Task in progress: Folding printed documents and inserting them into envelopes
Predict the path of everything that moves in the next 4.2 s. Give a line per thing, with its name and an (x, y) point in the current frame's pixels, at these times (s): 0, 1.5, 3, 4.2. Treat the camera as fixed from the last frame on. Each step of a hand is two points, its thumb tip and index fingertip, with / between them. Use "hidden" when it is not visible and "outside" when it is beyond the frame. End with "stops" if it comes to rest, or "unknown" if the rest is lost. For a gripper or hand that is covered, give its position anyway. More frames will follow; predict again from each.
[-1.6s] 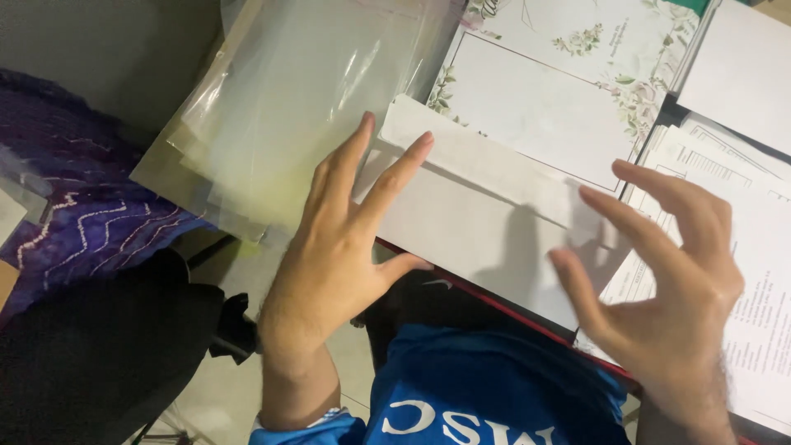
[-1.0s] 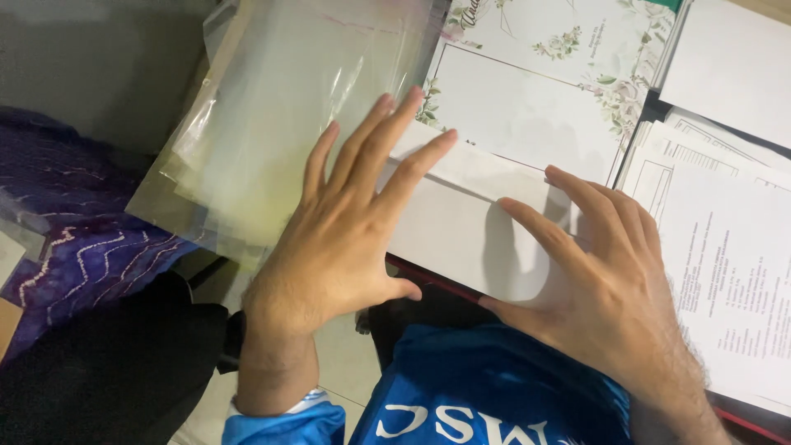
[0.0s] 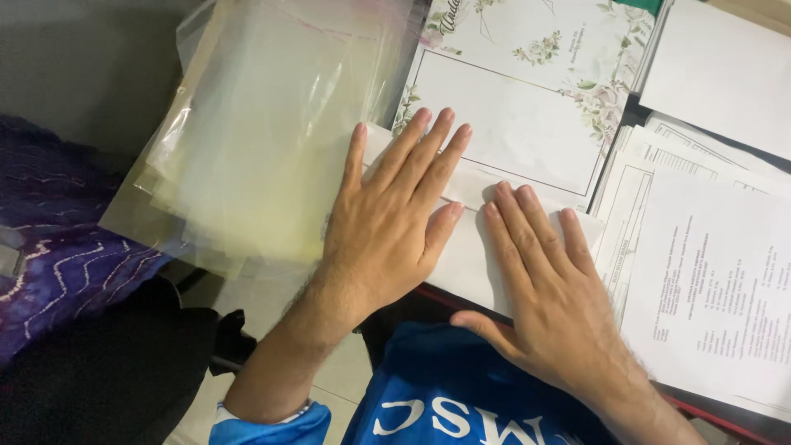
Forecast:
printed letter with purple stamp: (735, 287) (735, 287) (781, 279) (709, 317)
left hand: (462, 202)/(468, 128) (670, 399)/(758, 310) (755, 282)/(763, 278) outside/(759, 235)
right hand: (452, 316)/(487, 207) outside outside outside

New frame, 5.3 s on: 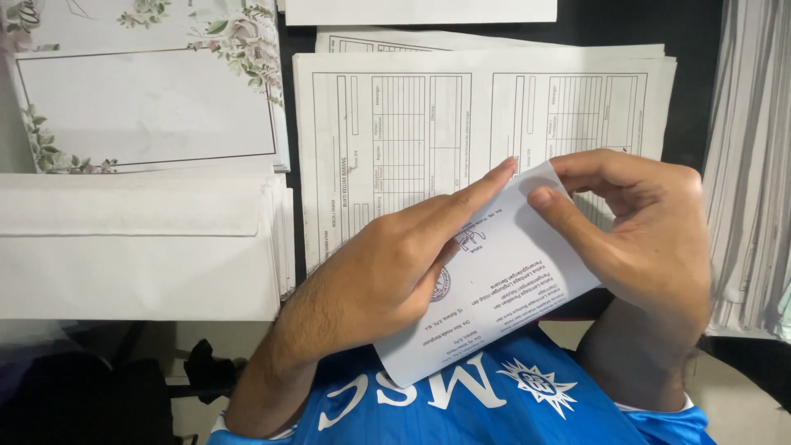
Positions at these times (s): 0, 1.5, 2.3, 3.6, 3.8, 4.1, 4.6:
printed letter with purple stamp: (488, 274) (492, 263) (495, 260) (543, 230) (542, 229) (523, 237) (486, 226)
left hand: (466, 255)/(500, 166) (442, 232)/(494, 166) (437, 232)/(492, 165) (439, 205)/(434, 167) (437, 207)/(431, 168) (428, 216)/(426, 182) (397, 175)/(414, 144)
right hand: (535, 193)/(537, 176) (528, 186)/(538, 171) (525, 184)/(541, 172) (667, 147)/(670, 160) (666, 150)/(683, 155) (644, 159)/(658, 154) (598, 163)/(611, 149)

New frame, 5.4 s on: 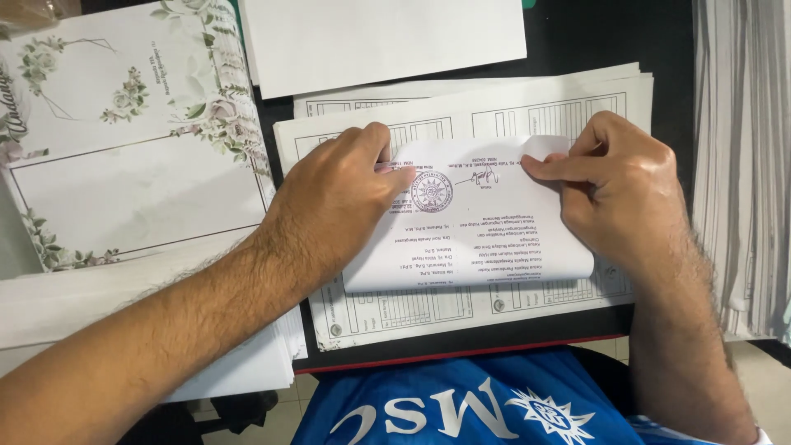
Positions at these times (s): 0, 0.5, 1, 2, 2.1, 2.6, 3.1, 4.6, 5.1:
printed letter with purple stamp: (470, 216) (467, 211) (470, 207) (470, 205) (472, 204) (471, 203) (470, 205) (472, 204) (456, 204)
left hand: (397, 168)/(377, 186) (387, 240)/(402, 186) (419, 244)/(455, 181) (451, 304)/(462, 172) (448, 300)/(463, 171) (447, 295)/(462, 172) (443, 296)/(460, 172) (445, 293)/(464, 171) (444, 288)/(447, 175)
right hand: (558, 170)/(536, 158) (533, 227)/(532, 156) (508, 244)/(534, 147) (495, 277)/(535, 159) stops

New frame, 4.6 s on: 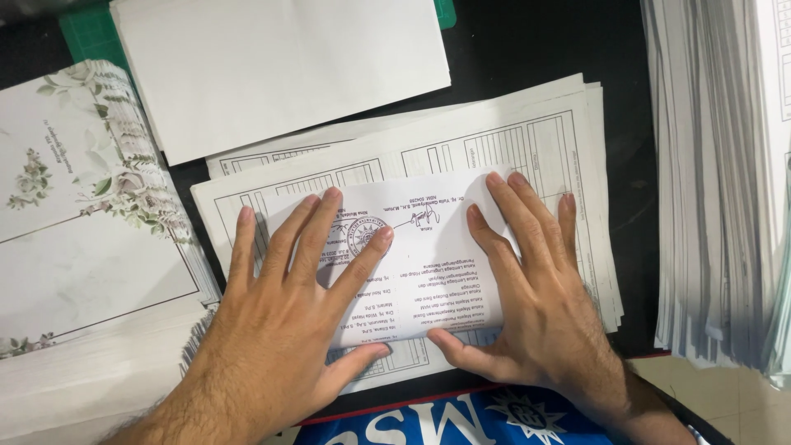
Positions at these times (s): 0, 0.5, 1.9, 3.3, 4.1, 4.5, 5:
printed letter with purple stamp: (405, 260) (391, 259) (390, 263) (390, 263) (397, 263) (391, 267) (389, 260)
left hand: (390, 355)/(388, 230) (391, 345)/(374, 233) (368, 305)/(342, 210) (319, 251)/(303, 192) (323, 294)/(348, 225) (332, 344)/(351, 225) (326, 357)/(354, 221)
right hand: (432, 339)/(471, 209) (436, 336)/(465, 220) (439, 339)/(466, 221) (438, 339)/(467, 221) (433, 339)/(467, 221) (417, 348)/(474, 224) (340, 348)/(430, 227)

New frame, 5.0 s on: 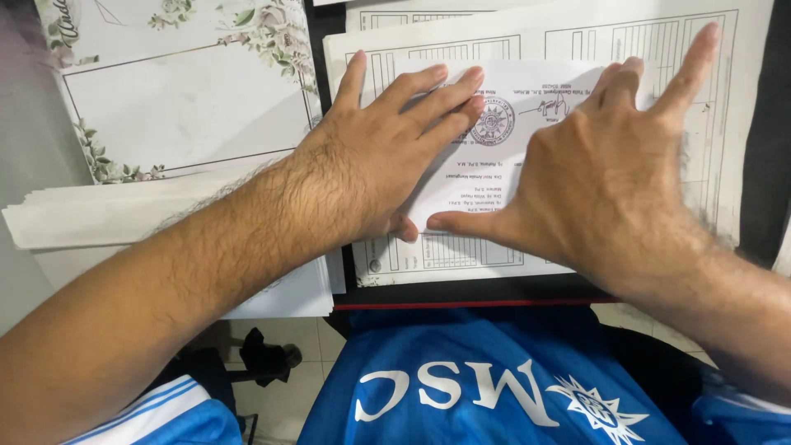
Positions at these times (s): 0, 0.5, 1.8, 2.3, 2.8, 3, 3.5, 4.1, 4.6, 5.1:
printed letter with purple stamp: (501, 148) (507, 149) (510, 140) (521, 149) (520, 148) (521, 145) (526, 143) (518, 137) (523, 133) (526, 133)
left hand: (409, 248)/(478, 97) (407, 246)/(479, 97) (402, 260)/(479, 94) (395, 263)/(479, 97) (400, 248)/(465, 82) (403, 244)/(440, 61) (461, 220)/(457, 34) (498, 140)/(499, 52) (497, 143)/(505, 25) (495, 71)/(509, 38)
right hand: (431, 234)/(544, 125) (504, 238)/(610, 166) (417, 242)/(480, 212) (551, 244)/(619, 235) (623, 242)/(695, 241) (623, 243)/(694, 229) (596, 180)/(668, 52) (591, 174)/(672, 54) (591, 172)/(676, 53) (598, 153)/(685, 41)

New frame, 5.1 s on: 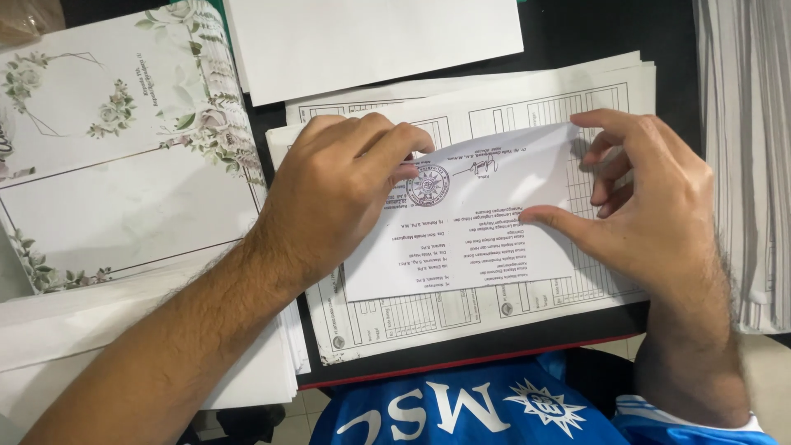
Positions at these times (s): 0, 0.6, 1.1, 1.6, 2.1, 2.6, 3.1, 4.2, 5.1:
printed letter with purple stamp: (457, 213) (449, 168) (453, 171) (456, 172) (450, 171) (451, 169) (451, 169) (449, 168) (465, 175)
left hand: (421, 163)/(426, 141) (446, 185)/(427, 167) (453, 246)/(443, 222) (433, 245)/(444, 227) (422, 237)/(472, 216) (432, 237)/(467, 224) (431, 237)/(465, 224) (430, 238)/(466, 218) (377, 219)/(404, 167)
right hand: (525, 222)/(580, 125) (589, 159)/(601, 162) (555, 225)/(564, 202) (538, 231)/(549, 201) (529, 249)/(540, 204) (527, 257)/(532, 199) (524, 260)/(529, 197) (525, 261)/(525, 196) (532, 271)/(526, 196)

